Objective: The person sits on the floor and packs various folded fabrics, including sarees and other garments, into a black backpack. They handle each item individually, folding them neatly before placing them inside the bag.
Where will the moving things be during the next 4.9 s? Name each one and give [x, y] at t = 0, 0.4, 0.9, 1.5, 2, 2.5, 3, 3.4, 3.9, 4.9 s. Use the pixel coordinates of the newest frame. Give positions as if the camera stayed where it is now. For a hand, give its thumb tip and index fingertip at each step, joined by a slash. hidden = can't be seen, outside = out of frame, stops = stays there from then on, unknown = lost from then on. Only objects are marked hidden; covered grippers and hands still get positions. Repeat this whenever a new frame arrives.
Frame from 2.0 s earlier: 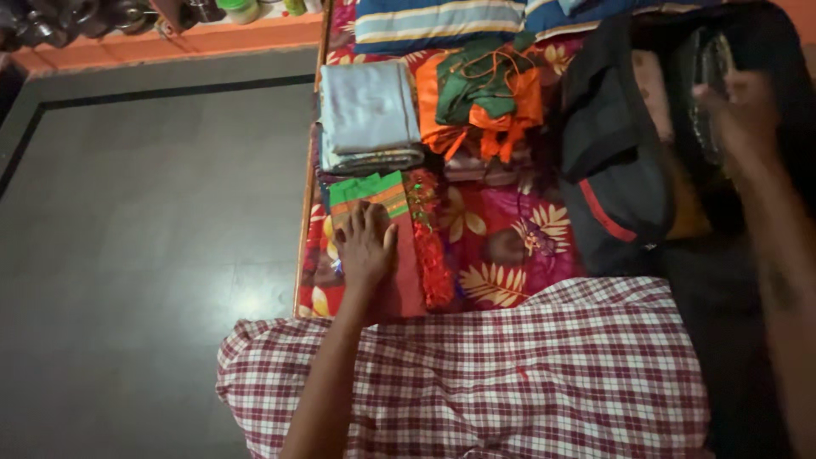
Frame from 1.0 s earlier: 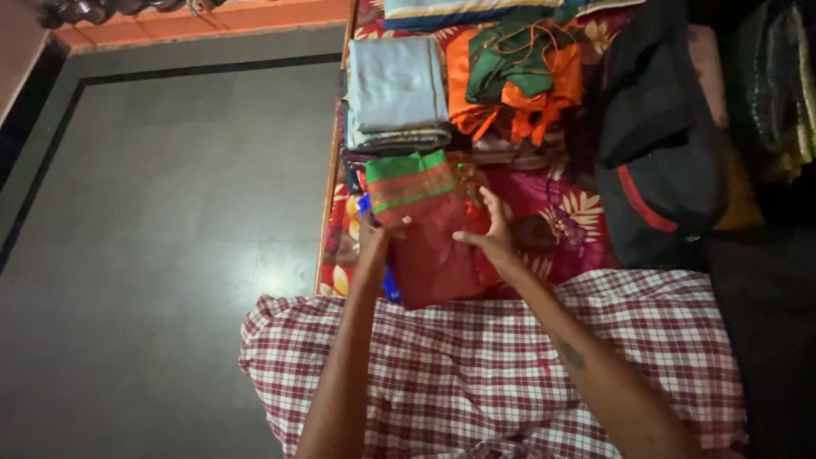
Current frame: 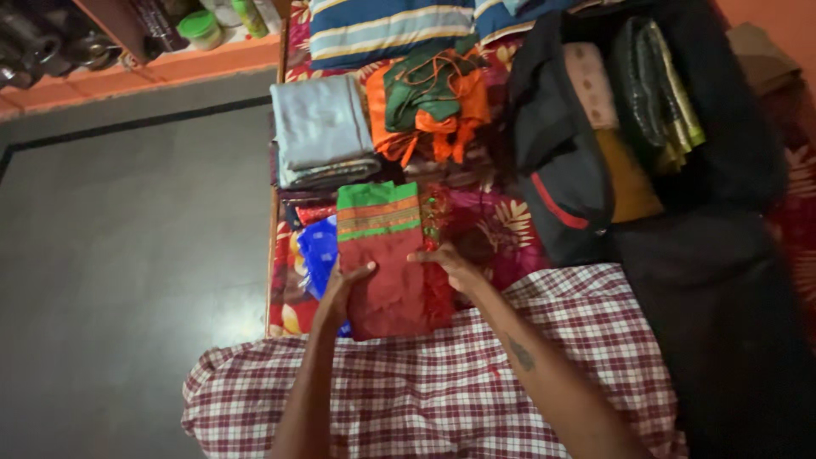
red saree with green and gold border: [389, 260] [425, 213] [684, 80] [721, 87] [679, 52] [673, 95] [663, 103] [656, 80] [666, 85] [656, 44]
black backpack with red trim: [631, 128] [631, 128] [631, 128] [631, 128] [631, 128] [613, 142] [604, 139] stops
left hand: [372, 267]/[359, 247] [408, 237]/[400, 208] [630, 104]/[615, 58] [651, 84]/[666, 44] [621, 106]/[641, 85] [620, 94]/[636, 92] [617, 96]/[643, 91] [623, 74]/[638, 72] [634, 100]/[636, 52] [591, 89]/[621, 47]
right hand: [413, 259]/[414, 245] [447, 235]/[448, 195] [701, 111]/[768, 42] [750, 38]/[774, 9] [727, 30]/outside [689, 74]/[701, 68] [649, 105]/[682, 72] [667, 86]/[670, 60] [654, 73]/[666, 67] [613, 91]/[653, 48]

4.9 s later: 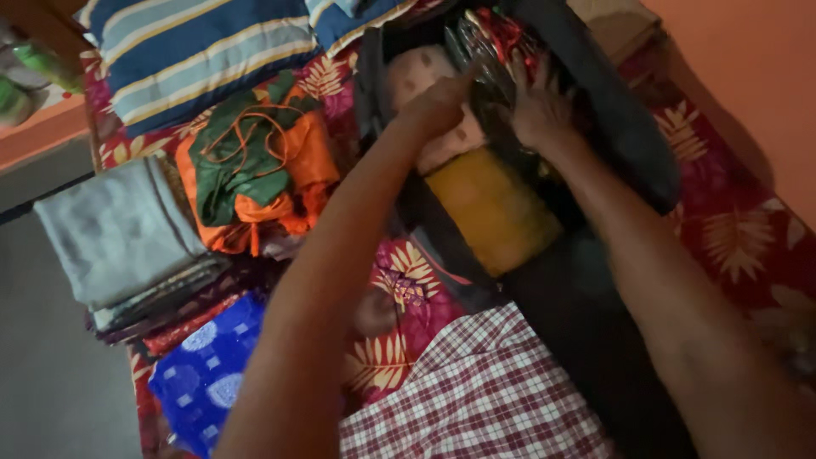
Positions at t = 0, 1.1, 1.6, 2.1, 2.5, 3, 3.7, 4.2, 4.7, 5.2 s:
red saree with green and gold border: [516, 51] [559, 89] stops
royal blue patterned saree: [214, 376] [271, 377] [273, 363] [282, 360] [300, 360] [309, 349] [321, 355] [317, 339] [321, 335] [342, 314]
left hand: [464, 110]/[481, 58] [249, 349]/[234, 319] [239, 345]/[208, 323] [238, 340]/[204, 334] [246, 356]/[215, 371] [257, 349]/[236, 367] [250, 381]/[267, 352] [235, 358]/[261, 332] [260, 394]/[272, 341] [259, 345]/[283, 303]
right hand: [489, 107]/[519, 48] [295, 340]/[292, 307] [305, 370]/[318, 340] [316, 364]/[345, 319] [336, 335]/[337, 332] [339, 331]/[337, 321] [352, 334]/[349, 321] [357, 340]/[347, 314] [359, 327]/[347, 308] [396, 318]/[374, 285]

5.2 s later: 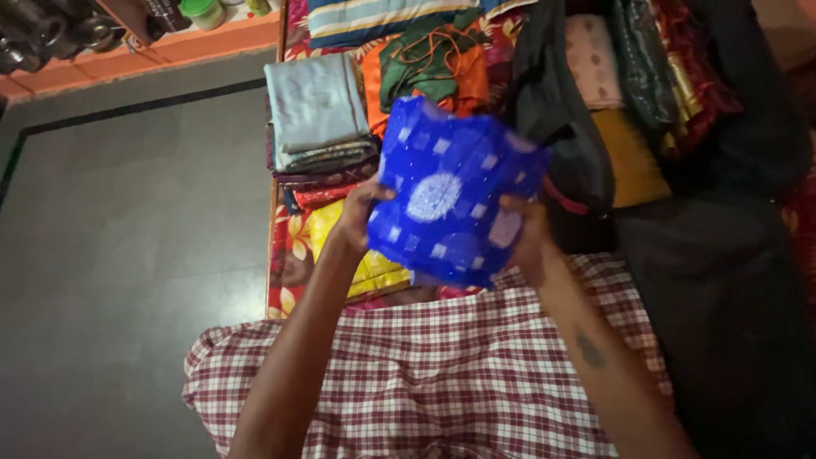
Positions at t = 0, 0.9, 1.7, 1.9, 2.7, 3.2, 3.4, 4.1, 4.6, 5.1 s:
royal blue patterned saree: [455, 194] [656, 21] [602, 35] [610, 31] [634, 80] [579, 45] [589, 47] [584, 41] [591, 39] [589, 55]
black backpack with red trim: [631, 117] [650, 141] [649, 124] [648, 117] [650, 110] [629, 114] stops
left hand: [388, 195]/[409, 174] [582, 78]/[555, 25] [570, 60]/[546, 8] [565, 57]/[547, 6] [617, 47]/[617, 11] [559, 101]/[567, 56] [540, 111]/[554, 56] [561, 127]/[562, 63] [556, 123]/[554, 47] [564, 79]/[559, 46]
right hand: [506, 199]/[488, 177] [682, 36]/[670, 22] [610, 66]/[638, 19] [560, 60]/[567, 27] [563, 69]/[567, 40] [568, 74]/[575, 39] [567, 73]/[574, 40] [569, 65]/[570, 38] [577, 103]/[600, 63] [565, 144]/[558, 110]

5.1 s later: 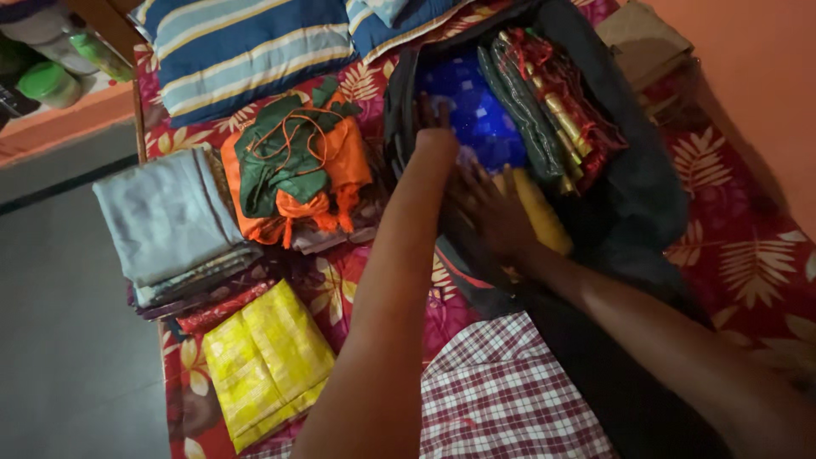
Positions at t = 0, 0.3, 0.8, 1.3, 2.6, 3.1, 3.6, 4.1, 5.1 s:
royal blue patterned saree: [469, 112] [470, 110] [461, 112] [443, 161] stops
bright yellow folded saree: [267, 365] [267, 365] [267, 365] [267, 365] [281, 349] [302, 345] [313, 349] [304, 349] [319, 342]
left hand: [456, 127]/[442, 95] [445, 154]/[442, 101] [455, 167]/[437, 105] [403, 215]/[399, 191] [238, 372]/[211, 361] [258, 372]/[247, 347] [292, 385]/[233, 345] [283, 371]/[250, 349] [271, 371]/[242, 349]
right hand: [462, 218]/[446, 185] [454, 214]/[453, 170] [440, 211]/[458, 151] [462, 204]/[450, 182] [305, 347]/[314, 325] [323, 353]/[324, 334] [333, 349]/[337, 298] [320, 359]/[307, 323] [347, 338]/[370, 293]

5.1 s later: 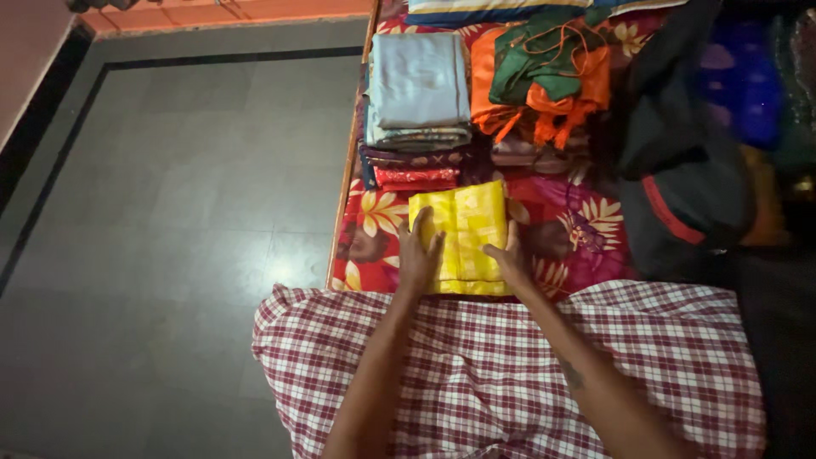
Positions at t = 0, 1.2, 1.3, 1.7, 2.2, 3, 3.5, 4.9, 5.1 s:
bright yellow folded saree: [462, 238] [582, 189] [669, 169] outside [740, 167] [723, 177] [736, 185] [701, 205] [696, 205]
black backpack with red trim: [720, 143] [720, 143] [720, 143] [731, 187] [779, 146] [762, 150] [785, 155] [771, 144] [771, 144]
left hand: [441, 233]/[424, 207] [531, 215]/[539, 182] [588, 203]/[593, 159] [742, 200]/[749, 138] [727, 205]/[724, 174] [688, 220]/[748, 151] [716, 231]/[747, 180] [664, 213]/[682, 174] [663, 200]/[671, 168]
right hand: [483, 246]/[512, 220] [605, 203]/[606, 163] [691, 186]/[697, 134] outside [738, 171]/[726, 159] [728, 208]/[711, 211] [729, 300]/[759, 298] [694, 163]/[699, 138] [693, 161]/[697, 141]

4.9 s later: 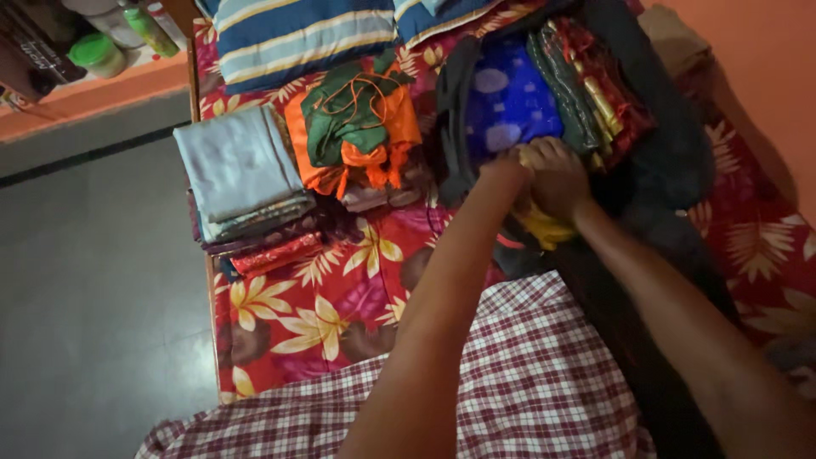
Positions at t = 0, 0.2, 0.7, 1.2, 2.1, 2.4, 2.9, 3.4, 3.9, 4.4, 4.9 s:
bright yellow folded saree: [542, 204] [541, 202] [543, 200] [550, 193] [566, 176] stops
black backpack with red trim: [574, 140] [574, 140] [574, 140] [581, 143] [552, 134] stops
light blue folded fabric: [237, 162] [237, 162] [237, 162] [237, 162] [237, 162] [237, 162] [237, 162] [237, 162] [240, 150] [249, 148] [244, 155]
left hand: [521, 214]/[526, 174] [522, 198]/[520, 167] [527, 192]/[521, 160] [499, 163]/[488, 145] [477, 255]/[461, 193] [368, 281]/[372, 266] [341, 301]/[325, 276] [239, 199]/[198, 188] [232, 175]/[186, 194] [235, 173]/[204, 167] [232, 189]/[221, 176]
right hand: [525, 168]/[522, 145] [524, 167]/[522, 147] [523, 164]/[521, 146] [517, 150]/[524, 147] [515, 166]/[512, 141] [513, 123]/[503, 128] [357, 199]/[358, 197] [366, 265]/[353, 265] [389, 226]/[364, 242] [373, 239]/[361, 249] [376, 243]/[366, 249]

